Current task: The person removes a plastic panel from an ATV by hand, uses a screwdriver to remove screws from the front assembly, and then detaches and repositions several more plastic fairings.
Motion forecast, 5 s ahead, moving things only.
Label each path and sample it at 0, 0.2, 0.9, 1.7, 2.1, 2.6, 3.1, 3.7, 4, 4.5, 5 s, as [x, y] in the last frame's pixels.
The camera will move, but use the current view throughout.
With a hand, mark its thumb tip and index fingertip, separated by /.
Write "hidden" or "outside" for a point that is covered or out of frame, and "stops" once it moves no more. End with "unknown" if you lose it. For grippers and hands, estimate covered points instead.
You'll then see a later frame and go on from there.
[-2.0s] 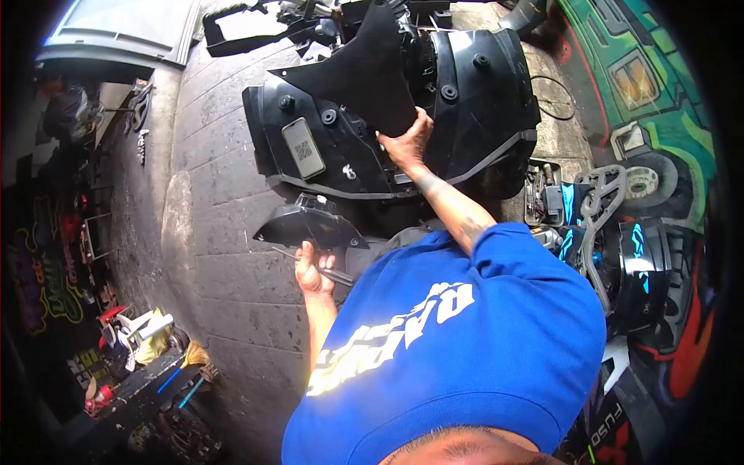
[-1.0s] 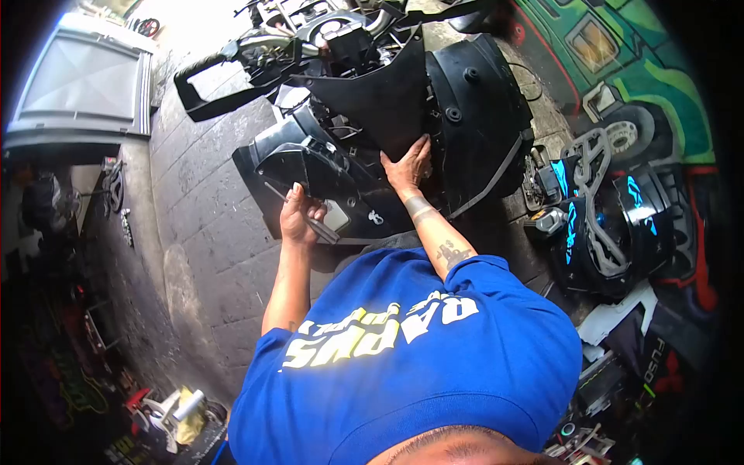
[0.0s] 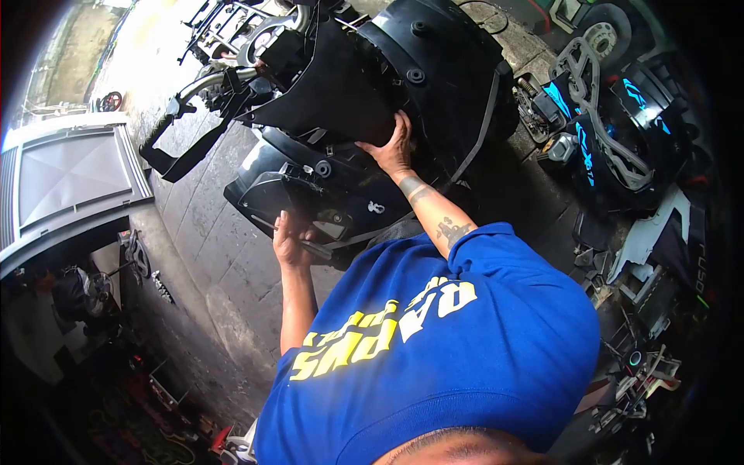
large matte black triangular panel: [337, 91] [334, 95] [324, 101] [340, 70] [371, 53] [428, 44] [454, 23] [469, 28] [508, 43] outside [383, 15]
small glossy black fairing: [291, 202] [274, 182] [260, 218] [271, 215] [270, 207] [283, 216] [287, 210] [285, 210] [287, 212] [270, 211] [293, 131]
screwdriver with gray handle: [300, 241] [288, 227] [280, 257] [287, 256] [288, 250] [293, 251] [299, 250] [298, 248] [296, 248] [301, 256] [309, 171]
left hand: [279, 211]/[288, 212] [257, 202]/[269, 196] [250, 238]/[258, 233] [260, 232]/[271, 236] [263, 224]/[270, 230] [271, 229]/[279, 224] [282, 225]/[285, 224] [281, 221]/[288, 230] [283, 221]/[289, 232] [279, 222]/[287, 222] [283, 141]/[288, 143]
right hand: [358, 140]/[396, 109] [361, 142]/[396, 107] [362, 138]/[392, 92] [383, 105]/[364, 113] [406, 123]/[380, 105] [439, 121]/[392, 81] [442, 119]/[407, 69] [433, 104]/[446, 69] [426, 125]/[432, 76] [421, 125]/[416, 80] [425, 102]/[435, 71]

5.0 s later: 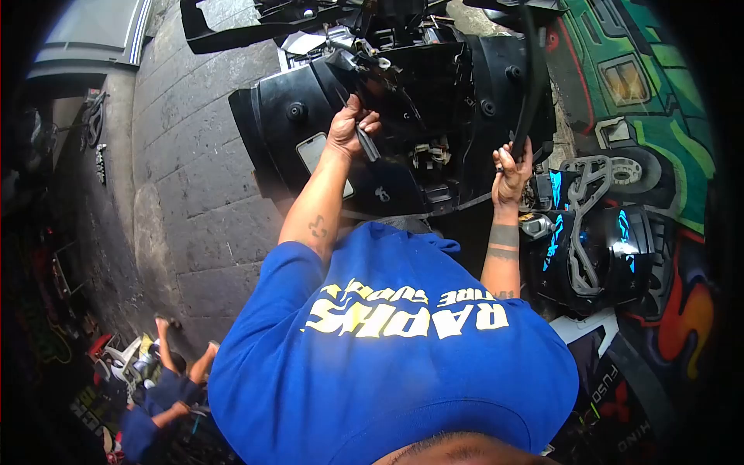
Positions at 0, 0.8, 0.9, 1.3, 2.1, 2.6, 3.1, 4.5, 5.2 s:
large matte black triangular panel: [535, 70] [524, 87] [531, 101] stops
small glossy black fairing: [370, 87] [386, 85] [389, 85] [405, 94] [408, 83] [409, 82] [418, 75] [416, 66] [417, 66]
screwdriver with gray handle: [359, 133] [359, 128] [359, 131] [358, 128] hidden hidden hidden hidden [326, 194]
left hand: [352, 89]/[357, 95] [361, 86]/[363, 95] [362, 86]/[363, 95] [363, 85]/[363, 92] [384, 75]/[357, 52] [389, 71]/[367, 58] [404, 62]/[379, 56] [377, 62]/[363, 59] [335, 181]/[337, 170]
right hand: [503, 148]/[521, 129] [487, 131]/[525, 130] [469, 120]/[505, 108] [403, 132]/[461, 97] [401, 121]/[460, 97] [398, 120]/[460, 97] [391, 112]/[453, 84] [384, 76]/[457, 61] [385, 76]/[450, 56]

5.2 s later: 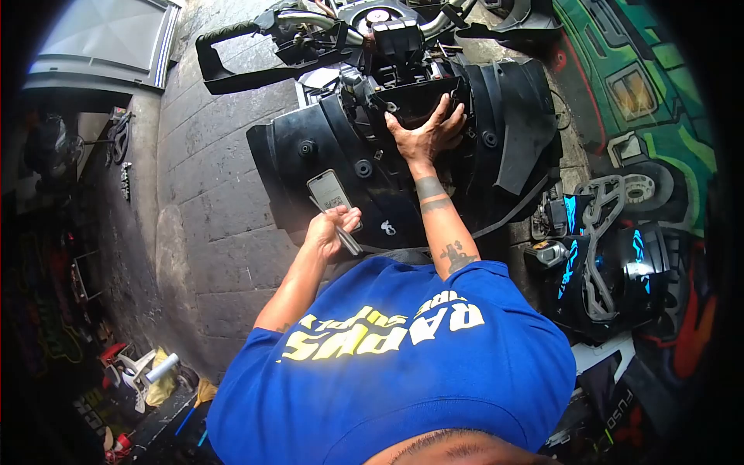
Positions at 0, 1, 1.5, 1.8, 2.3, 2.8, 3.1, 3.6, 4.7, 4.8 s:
screwdriver with gray handle: [336, 227] [371, 97] [361, 96] [363, 88] [370, 88] [355, 88] [369, 108] [384, 107] stops
left hand: [344, 215]/[346, 204] [386, 105]/[385, 94] [365, 88]/[362, 85] [369, 85]/[363, 85] [370, 83]/[366, 81] [367, 87]/[364, 81] [380, 105]/[382, 100] [393, 109]/[390, 104] stops
right hand: [387, 114]/[447, 90] [389, 117]/[425, 89] stops

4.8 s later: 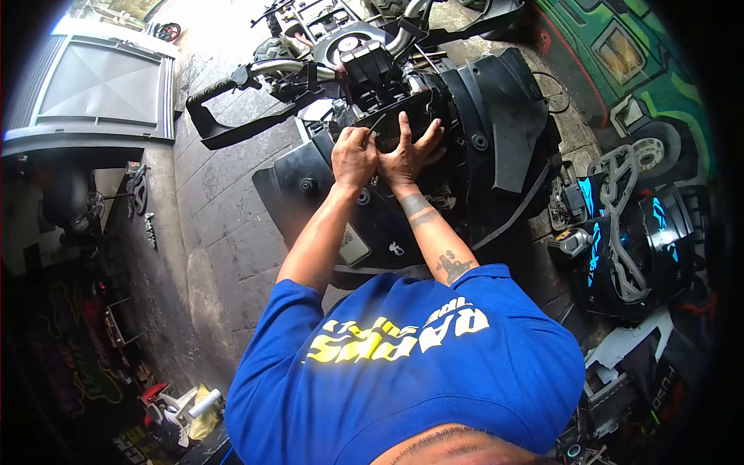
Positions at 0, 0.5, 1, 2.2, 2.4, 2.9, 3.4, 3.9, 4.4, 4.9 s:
screwdriver with gray handle: [371, 130] [320, 173] [350, 233] [347, 143] [345, 140] [344, 141] [344, 142] [365, 134] [365, 131] [356, 135]
left hand: [373, 132]/[369, 130] [334, 170]/[339, 166] [338, 255]/[326, 220] [349, 146]/[340, 138] [347, 143]/[337, 136] [347, 145]/[335, 139] [344, 146]/[334, 140] [374, 138]/[355, 116] [373, 125]/[353, 120] [342, 147]/[338, 142]

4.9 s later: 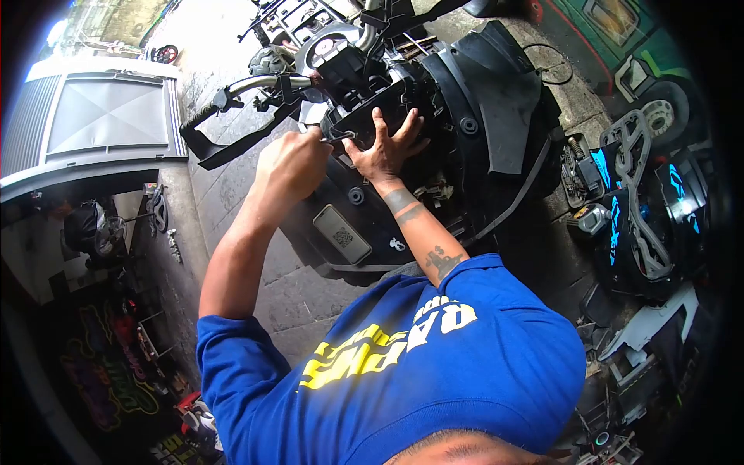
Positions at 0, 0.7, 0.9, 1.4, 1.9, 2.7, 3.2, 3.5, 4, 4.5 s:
screwdriver with gray handle: [328, 139] [331, 139] [337, 141] [335, 141] [329, 148] [340, 138] [339, 141] [335, 142] [303, 174] [316, 234]
left hand: [315, 154]/[311, 149] [321, 147]/[318, 134] [319, 159]/[320, 144] [322, 160]/[320, 146] [326, 157]/[313, 163] [325, 163]/[318, 154] [321, 158]/[319, 151] [325, 149]/[319, 150] [300, 190]/[294, 177] [328, 237]/[324, 234]

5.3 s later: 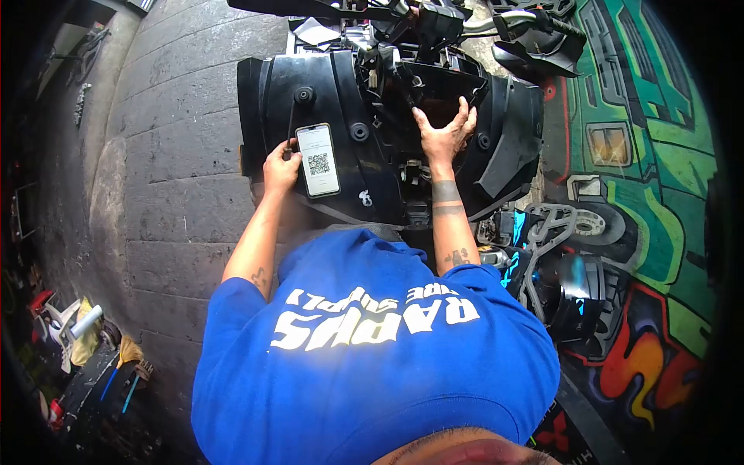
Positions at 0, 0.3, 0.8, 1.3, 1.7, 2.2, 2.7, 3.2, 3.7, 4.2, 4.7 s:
screwdriver with gray handle: [289, 137] [288, 135] [292, 146] [301, 188] [326, 136] [333, 128] [321, 124] [318, 124] [312, 140] [313, 139] [311, 155]
left hand: [299, 151]/[293, 138] [303, 152]/[293, 141] [312, 163]/[295, 153] [303, 193]/[300, 187] [339, 143]/[299, 114] [336, 140]/[302, 103] [326, 137]/[290, 102] [325, 136]/[290, 100] [325, 149]/[286, 110] [322, 149]/[283, 111] [326, 162]/[278, 132]

